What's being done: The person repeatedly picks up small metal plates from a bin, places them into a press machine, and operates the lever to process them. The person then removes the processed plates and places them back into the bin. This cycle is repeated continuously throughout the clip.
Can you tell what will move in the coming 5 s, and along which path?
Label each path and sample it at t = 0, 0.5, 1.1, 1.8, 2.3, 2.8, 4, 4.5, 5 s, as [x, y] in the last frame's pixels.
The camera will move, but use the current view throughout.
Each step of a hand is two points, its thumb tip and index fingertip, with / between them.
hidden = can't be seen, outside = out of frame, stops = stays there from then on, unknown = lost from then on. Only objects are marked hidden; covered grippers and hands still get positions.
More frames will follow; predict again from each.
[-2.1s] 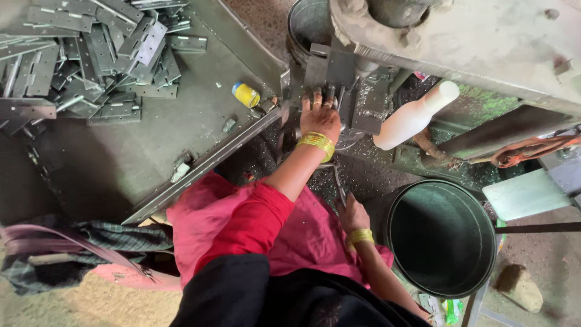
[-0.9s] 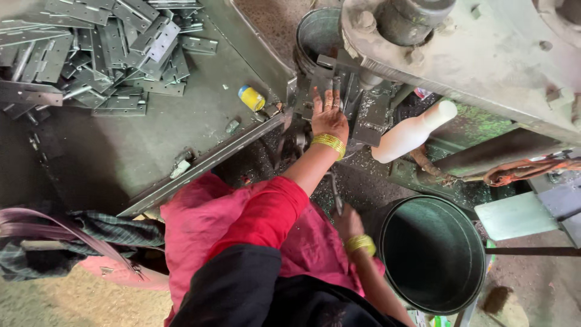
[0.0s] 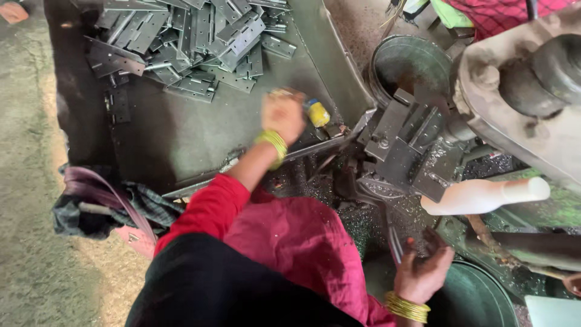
bent metal press lever: [395, 243] [395, 243] [390, 213] [367, 227] [374, 230] [375, 227] [405, 250] [400, 232] [372, 232]
steel hinge plate: [253, 62] [259, 67] [400, 170] [404, 151] [414, 160] [423, 139] [428, 169] [405, 180] [413, 145]
left hand: [295, 119]/[295, 110] [256, 94]/[251, 90] [371, 161]/[376, 141] [381, 165]/[387, 147] [390, 167]/[387, 161] [394, 153]/[390, 144] [407, 183]/[412, 165] [387, 180]/[389, 166] [401, 152]/[405, 138]
right hand: [411, 243]/[429, 235] [411, 228]/[422, 220] [413, 223]/[419, 219] [361, 236]/[369, 243] [369, 243]/[378, 248] [365, 242]/[373, 246] [417, 242]/[430, 237] [382, 231]/[403, 219] [363, 236]/[370, 240]

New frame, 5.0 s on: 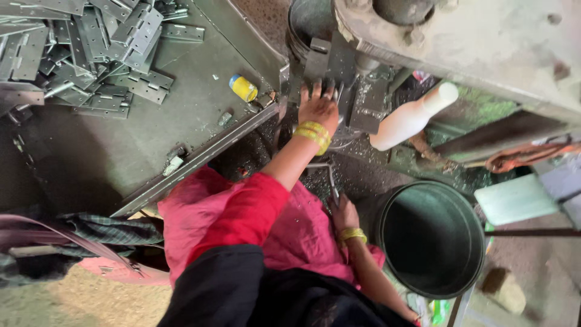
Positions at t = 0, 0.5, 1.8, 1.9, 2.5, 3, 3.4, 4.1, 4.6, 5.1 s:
bent metal press lever: [334, 191] [332, 192] [342, 177] [342, 177] [342, 177] [361, 184] [354, 169] [339, 190] [345, 183] [343, 186]
steel hinge plate: [334, 98] [335, 89] [348, 69] [348, 69] [348, 69] [348, 69] [348, 69] [348, 69] [348, 69] hidden
steel hinge plate: [140, 29] [140, 29] [140, 29] [140, 29] [192, 88] [252, 120] [352, 112] [346, 97] [349, 105] [346, 94]
left hand: [332, 110]/[334, 96] [331, 114]/[327, 103] [211, 75]/[200, 65] [186, 72]/[172, 57] [195, 108]/[192, 105] [242, 107]/[241, 99] [328, 122]/[324, 95] [329, 122]/[332, 111] [332, 122]/[332, 111] [329, 113]/[330, 111]
right hand: [331, 198]/[339, 200] [331, 198]/[340, 193] [377, 191]/[389, 178] [378, 187]/[389, 175] [367, 161]/[376, 154] [375, 165]/[382, 159] [362, 167]/[376, 154] [334, 201]/[342, 202] [338, 191]/[351, 192] [339, 195]/[348, 197]

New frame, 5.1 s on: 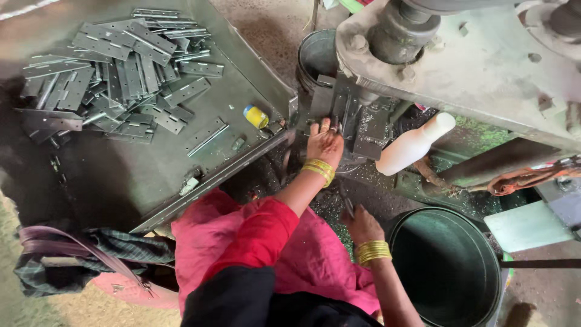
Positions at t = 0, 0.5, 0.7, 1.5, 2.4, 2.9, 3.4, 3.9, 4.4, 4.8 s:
bent metal press lever: [348, 204] [348, 209] [345, 219] [341, 209] [362, 188] [350, 184] [344, 211] [348, 200] [344, 208] [345, 209]
steel hinge plate: [343, 116] [343, 104] [348, 105] [341, 90] [347, 104] [339, 124] [339, 127] [346, 117] stops
left hand: [333, 135]/[335, 133] [339, 128]/[336, 124] [343, 125]/[340, 121] [339, 114]/[338, 104] [346, 134]/[343, 137] [333, 147]/[331, 136] [335, 148]/[336, 134] [332, 138]/[332, 128] [338, 140]/[337, 121] [336, 139]/[334, 122]
right hand: [345, 214]/[355, 216] [343, 222]/[354, 225] [337, 225]/[348, 226] [338, 219]/[348, 221] [365, 181]/[369, 179] [352, 186]/[362, 178] [341, 216]/[352, 218] stops

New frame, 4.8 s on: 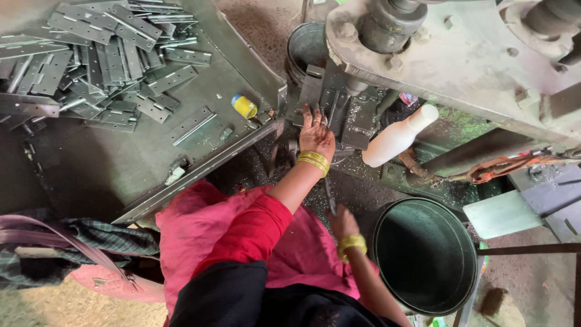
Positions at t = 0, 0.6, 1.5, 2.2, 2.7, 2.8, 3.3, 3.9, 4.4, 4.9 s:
bent metal press lever: [331, 202] [332, 203] [332, 194] [330, 200] [337, 193] [337, 193] [339, 187] [345, 185] [330, 206] [331, 202]
steel hinge plate: [333, 107] [337, 109] [334, 95] [331, 84] [329, 95] [329, 95] [329, 95] [329, 95] [329, 95] hidden
steel hinge plate: [192, 125] [192, 125] [192, 125] [192, 125] [191, 130] [194, 120] [178, 125] [326, 136] [325, 121] [321, 116]
left hand: [323, 132]/[321, 115] [321, 131]/[319, 122] [327, 123]/[324, 114] [329, 116]/[330, 101] [192, 134]/[193, 130] [193, 136]/[194, 131] [185, 122]/[178, 113] [333, 156]/[338, 145] [320, 142]/[320, 138] [318, 142]/[319, 141]
right hand: [329, 209]/[339, 210] [328, 208]/[337, 208] [326, 210]/[336, 210] [327, 217]/[333, 218] [346, 179]/[360, 176] [345, 177]/[357, 173] [353, 177]/[358, 174] [353, 178]/[358, 175] [324, 212]/[334, 214] [329, 213]/[335, 216]

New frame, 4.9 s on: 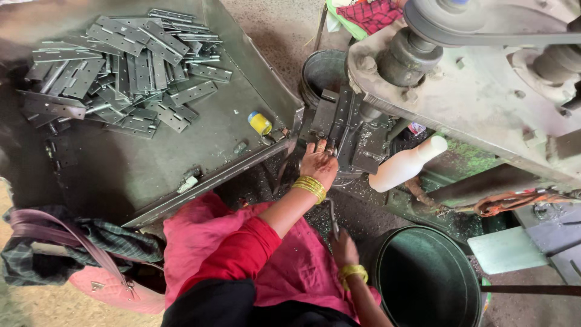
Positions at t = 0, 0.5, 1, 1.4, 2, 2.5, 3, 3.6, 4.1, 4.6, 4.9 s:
bent metal press lever: [334, 223] [334, 226] [334, 225] [333, 229] [338, 223] [340, 220] [341, 221] [362, 220] [352, 203] [336, 230] [340, 223]
steel hinge plate: [338, 138] [344, 135] [343, 130] [347, 129] [346, 125] [346, 123] [348, 111] [352, 124] [335, 142] [337, 147] [343, 134]
left hand: [329, 162]/[329, 161] [336, 158]/[333, 160] [332, 156]/[329, 154] [337, 151]/[333, 151] [335, 145]/[334, 135] [340, 139]/[337, 128] [339, 137]/[337, 128] [357, 154]/[358, 142] [328, 161]/[327, 150] [333, 161]/[335, 147] [335, 151]/[336, 136]
right hand: [332, 234]/[337, 237] [332, 231]/[342, 236] [331, 235]/[339, 235] [329, 235]/[338, 240] [329, 236]/[340, 238] [330, 230]/[342, 232] [331, 232]/[345, 229] [352, 204]/[359, 200] [334, 207]/[346, 197] [328, 237]/[335, 240] [328, 234]/[337, 237]

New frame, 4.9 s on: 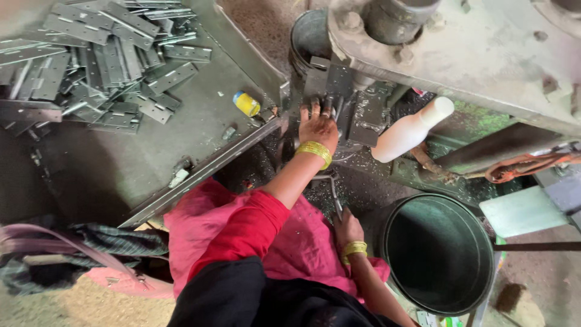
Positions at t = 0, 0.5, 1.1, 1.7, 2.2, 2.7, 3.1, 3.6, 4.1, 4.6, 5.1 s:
bent metal press lever: [338, 205] [331, 209] [333, 205] [316, 190] [316, 190] [316, 190] [316, 190] [316, 190] [366, 174] [338, 205] [335, 203]
steel hinge plate: [335, 107] [334, 105] [334, 97] [338, 94] stops
steel hinge plate: [173, 78] [173, 78] [173, 78] [173, 78] [178, 87] [219, 114] [301, 210] [315, 218] [337, 130] [329, 120] [324, 117]
left hand: [328, 126]/[328, 110] [321, 131]/[323, 112] [319, 123]/[319, 124] [303, 120]/[304, 109] [182, 95]/[180, 93] [222, 133]/[214, 125] [299, 202]/[299, 189] [302, 227]/[299, 195] [333, 147]/[342, 127] [327, 136]/[328, 123] [326, 146]/[327, 134]
right hand: [331, 212]/[341, 214] [329, 215]/[340, 210] [327, 215]/[340, 215] [337, 214]/[349, 206] [349, 188]/[358, 177] [326, 191]/[336, 180] [300, 219]/[308, 189] [313, 215]/[310, 198] [362, 171]/[369, 169] [336, 211]/[345, 208] [331, 210]/[341, 212]

